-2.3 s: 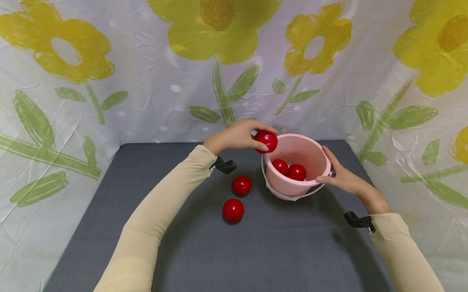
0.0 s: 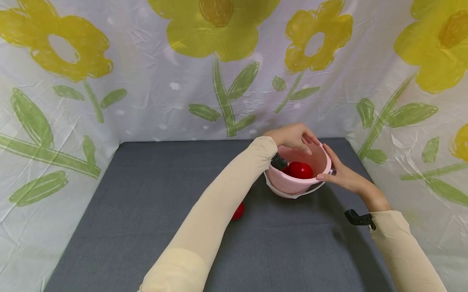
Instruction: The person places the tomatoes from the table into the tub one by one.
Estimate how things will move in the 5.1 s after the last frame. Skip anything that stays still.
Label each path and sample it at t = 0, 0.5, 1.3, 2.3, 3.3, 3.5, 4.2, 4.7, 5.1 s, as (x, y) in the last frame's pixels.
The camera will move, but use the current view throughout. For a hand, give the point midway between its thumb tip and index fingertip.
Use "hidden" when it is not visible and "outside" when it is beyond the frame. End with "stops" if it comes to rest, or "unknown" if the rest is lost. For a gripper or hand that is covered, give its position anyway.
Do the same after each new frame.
red tomato: (244, 184) (244, 184) (244, 184) (244, 184) (242, 183) (242, 182) (242, 158) (246, 148) (257, 135)
left hand: (310, 150) (304, 147) (257, 142) (246, 178) (246, 184) (246, 183) (247, 159) (251, 148) (263, 135)

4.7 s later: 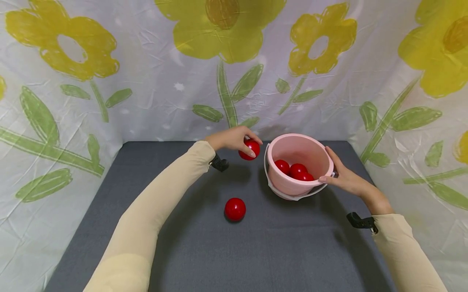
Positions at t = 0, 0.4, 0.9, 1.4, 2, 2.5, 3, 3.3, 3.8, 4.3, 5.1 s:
red tomato: (249, 149) (261, 137) (277, 131) (291, 136) (297, 147) (289, 166) stops
left hand: (254, 150) (266, 136) (284, 131) (298, 135) (302, 147) (304, 148) (295, 145) (272, 139) (247, 156) (238, 188) (238, 207)

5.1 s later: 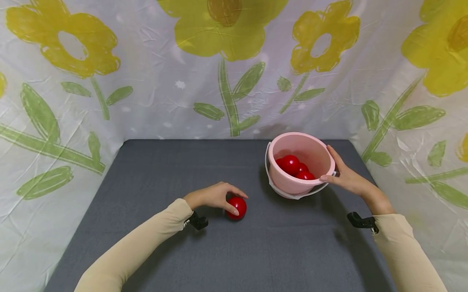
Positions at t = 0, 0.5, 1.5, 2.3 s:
red tomato: (235, 208) (237, 208) (239, 194) (256, 150)
left hand: (239, 205) (240, 210) (244, 195) (262, 151)

